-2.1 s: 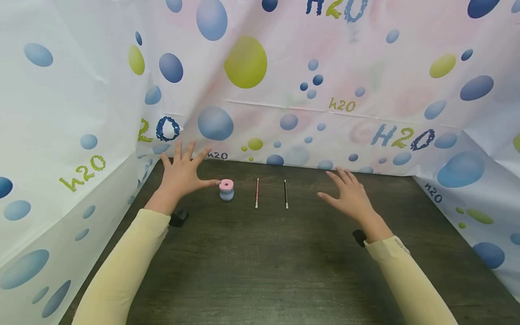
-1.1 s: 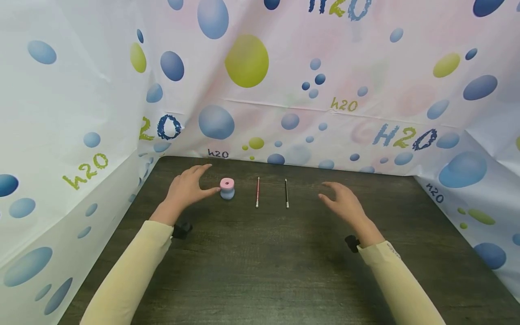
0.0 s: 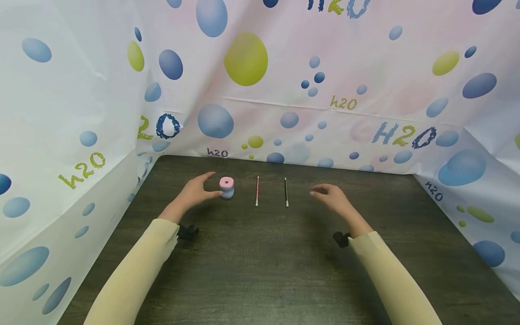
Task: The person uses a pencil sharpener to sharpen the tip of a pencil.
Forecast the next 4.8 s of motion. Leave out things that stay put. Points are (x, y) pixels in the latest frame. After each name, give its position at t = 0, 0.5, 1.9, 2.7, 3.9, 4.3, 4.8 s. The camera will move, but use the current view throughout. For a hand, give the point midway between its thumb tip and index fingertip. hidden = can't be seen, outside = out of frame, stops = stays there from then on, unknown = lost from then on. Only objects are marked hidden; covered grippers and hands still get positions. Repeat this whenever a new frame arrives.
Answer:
right hand: (311, 191) (304, 189) (290, 187) stops

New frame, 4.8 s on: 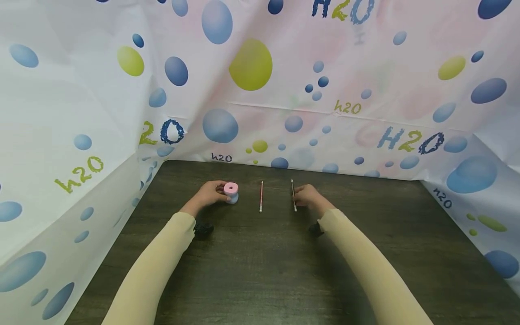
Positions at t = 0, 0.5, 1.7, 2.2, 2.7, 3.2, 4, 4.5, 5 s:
pink and light blue pencil sharpener: (232, 192) (232, 190) (227, 183) (227, 179) (225, 176) (228, 175) (230, 178) (231, 183) (239, 191)
black pencil: (293, 195) (294, 191) (295, 186) (296, 182) (299, 178) (301, 176) (300, 179) (299, 185) (296, 192)
left hand: (229, 192) (229, 188) (223, 183) (223, 179) (222, 175) (224, 174) (226, 177) (228, 182) (235, 190)
right hand: (293, 195) (295, 191) (296, 186) (296, 183) (298, 178) (300, 176) (301, 180) (300, 187) (296, 195)

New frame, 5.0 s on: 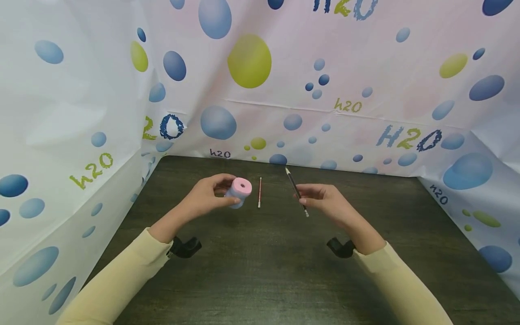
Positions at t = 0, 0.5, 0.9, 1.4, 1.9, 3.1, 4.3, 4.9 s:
pink and light blue pencil sharpener: (240, 191) (245, 197) (248, 198) (249, 198) (249, 200) (254, 195) (257, 194) (260, 189)
black pencil: (297, 192) (294, 200) (289, 205) (282, 207) (284, 205) (283, 199) (283, 194) (285, 192)
left hand: (236, 191) (243, 197) (245, 197) (249, 198) (251, 200) (259, 197) (253, 194) (257, 190)
right hand: (297, 195) (293, 202) (289, 207) (283, 209) (284, 207) (278, 199) (283, 194) (283, 192)

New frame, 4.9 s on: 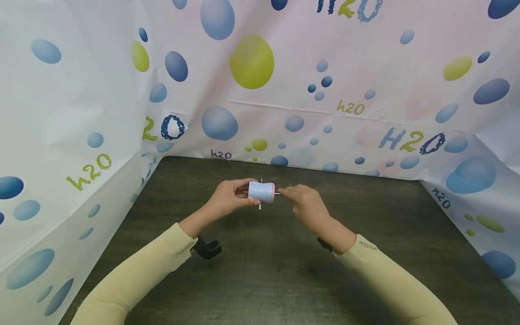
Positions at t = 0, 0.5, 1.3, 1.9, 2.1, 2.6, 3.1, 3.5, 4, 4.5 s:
pink and light blue pencil sharpener: (262, 191) (261, 193) (262, 192) (264, 200) (264, 195) (262, 195) (260, 198) (262, 198) (264, 197) (265, 203)
black pencil: (286, 194) (286, 197) (286, 193) (289, 204) (289, 199) (288, 195) (287, 201) (289, 202) (290, 198) (292, 210)
left hand: (258, 191) (257, 193) (255, 193) (256, 200) (256, 196) (252, 191) (252, 197) (255, 196) (256, 196) (257, 202)
right hand: (285, 194) (280, 198) (288, 194) (283, 204) (283, 201) (291, 194) (283, 203) (284, 204) (293, 197) (287, 208)

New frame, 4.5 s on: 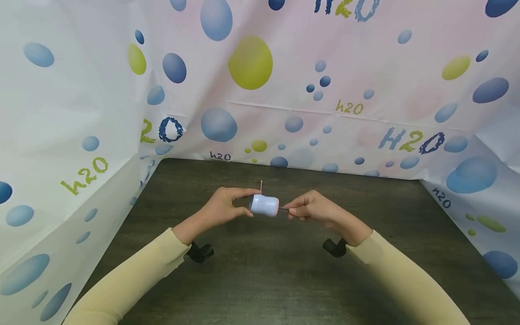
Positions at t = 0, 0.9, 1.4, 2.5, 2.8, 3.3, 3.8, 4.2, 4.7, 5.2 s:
pink and light blue pencil sharpener: (264, 205) (263, 196) (263, 207) (263, 199) (264, 201) (263, 191) (264, 199) (264, 203) (266, 188) (262, 196)
black pencil: (292, 211) (288, 198) (291, 207) (289, 202) (291, 206) (289, 193) (290, 204) (292, 208) (291, 190) (287, 196)
left hand: (256, 204) (255, 196) (255, 208) (254, 200) (257, 199) (252, 188) (255, 198) (258, 202) (251, 187) (254, 198)
right hand: (286, 210) (288, 198) (286, 209) (283, 203) (284, 205) (290, 194) (285, 206) (285, 208) (289, 192) (290, 196)

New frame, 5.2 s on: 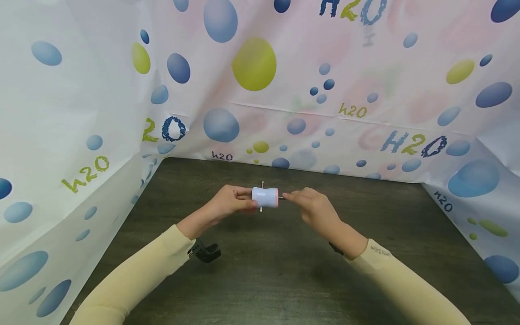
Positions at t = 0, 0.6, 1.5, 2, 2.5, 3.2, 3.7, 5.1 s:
black pencil: (290, 198) (296, 209) (295, 198) (293, 199) (296, 208) (294, 201) (295, 201) (292, 198)
right hand: (293, 198) (289, 208) (296, 196) (288, 200) (290, 208) (298, 199) (289, 203) (288, 199)

